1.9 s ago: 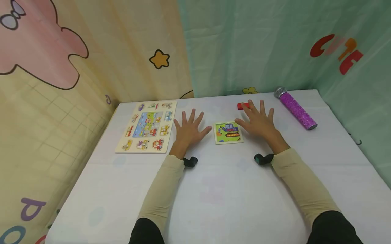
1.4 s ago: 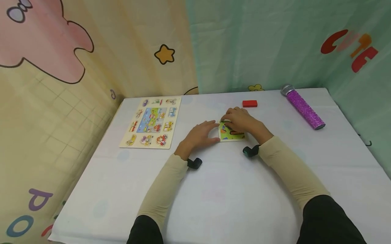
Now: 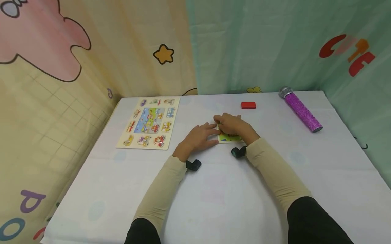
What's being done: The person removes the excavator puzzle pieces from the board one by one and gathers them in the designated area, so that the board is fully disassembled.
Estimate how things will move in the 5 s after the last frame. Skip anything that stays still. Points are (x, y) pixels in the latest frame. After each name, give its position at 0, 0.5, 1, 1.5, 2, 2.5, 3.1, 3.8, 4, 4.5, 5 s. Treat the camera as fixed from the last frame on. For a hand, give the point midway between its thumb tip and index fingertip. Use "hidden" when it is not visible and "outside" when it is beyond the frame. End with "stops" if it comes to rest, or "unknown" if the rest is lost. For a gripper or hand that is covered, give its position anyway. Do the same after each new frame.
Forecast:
green corner puzzle piece with excavator arm: hidden hidden (221, 126) (222, 126) (221, 127) (225, 124) (261, 124) stops
right hand: (218, 126) (218, 123) (220, 124) (220, 125) (223, 126) (226, 125) (264, 123) (265, 122) (265, 122) (264, 119) (231, 125)

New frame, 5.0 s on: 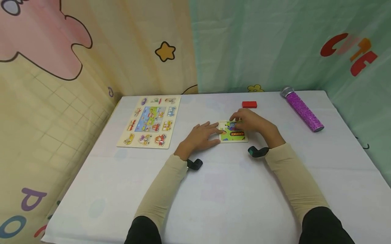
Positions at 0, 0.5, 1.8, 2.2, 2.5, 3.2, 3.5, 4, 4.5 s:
puzzle piece with purple cab top: (232, 125) (230, 123) (232, 124) (233, 124) (233, 123) (271, 120) (273, 122) stops
right hand: (232, 124) (226, 126) (231, 124) (232, 124) (233, 123) (275, 119) (278, 123) stops

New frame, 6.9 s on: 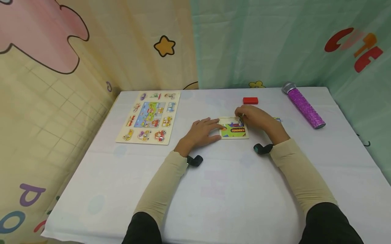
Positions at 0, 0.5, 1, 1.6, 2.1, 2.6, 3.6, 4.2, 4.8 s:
green corner puzzle piece with blue patch: (241, 120) (241, 118) (245, 116) (290, 117) (289, 121) (289, 121) hidden (290, 120) (290, 120)
right hand: (238, 118) (240, 118) (246, 114) (288, 111) (288, 116) (288, 117) (256, 117) (227, 128) (228, 127)

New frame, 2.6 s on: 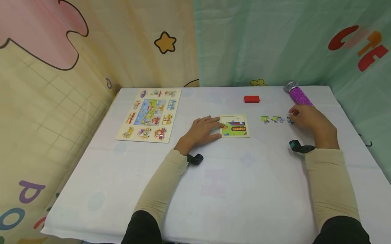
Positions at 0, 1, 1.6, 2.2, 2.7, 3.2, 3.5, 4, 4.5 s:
right hand: (290, 116) (257, 116) (228, 127) (228, 126) (228, 125) (228, 125) (229, 125) (229, 125) (231, 122)

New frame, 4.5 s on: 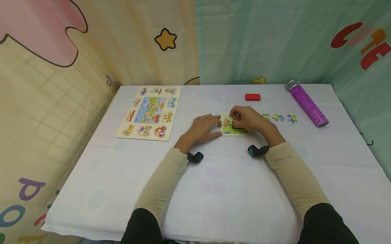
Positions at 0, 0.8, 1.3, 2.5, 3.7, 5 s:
green puzzle piece with excavator bucket: (229, 123) (268, 126) (268, 126) (268, 126) hidden hidden
right hand: (232, 120) (272, 125) (272, 126) (274, 126) (232, 124) (233, 123)

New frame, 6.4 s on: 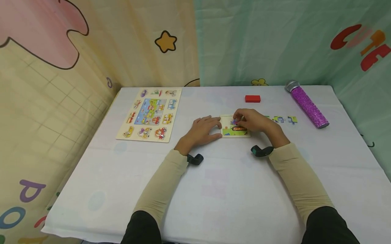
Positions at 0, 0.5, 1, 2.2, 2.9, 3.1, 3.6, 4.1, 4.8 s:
purple and red excavator body puzzle piece: (235, 123) (235, 123) (250, 113) (281, 129) (281, 129) (281, 129) (281, 129) hidden hidden
right hand: (234, 122) (235, 122) (252, 112) (282, 127) (283, 126) (283, 126) (281, 124) (250, 123) (243, 125)

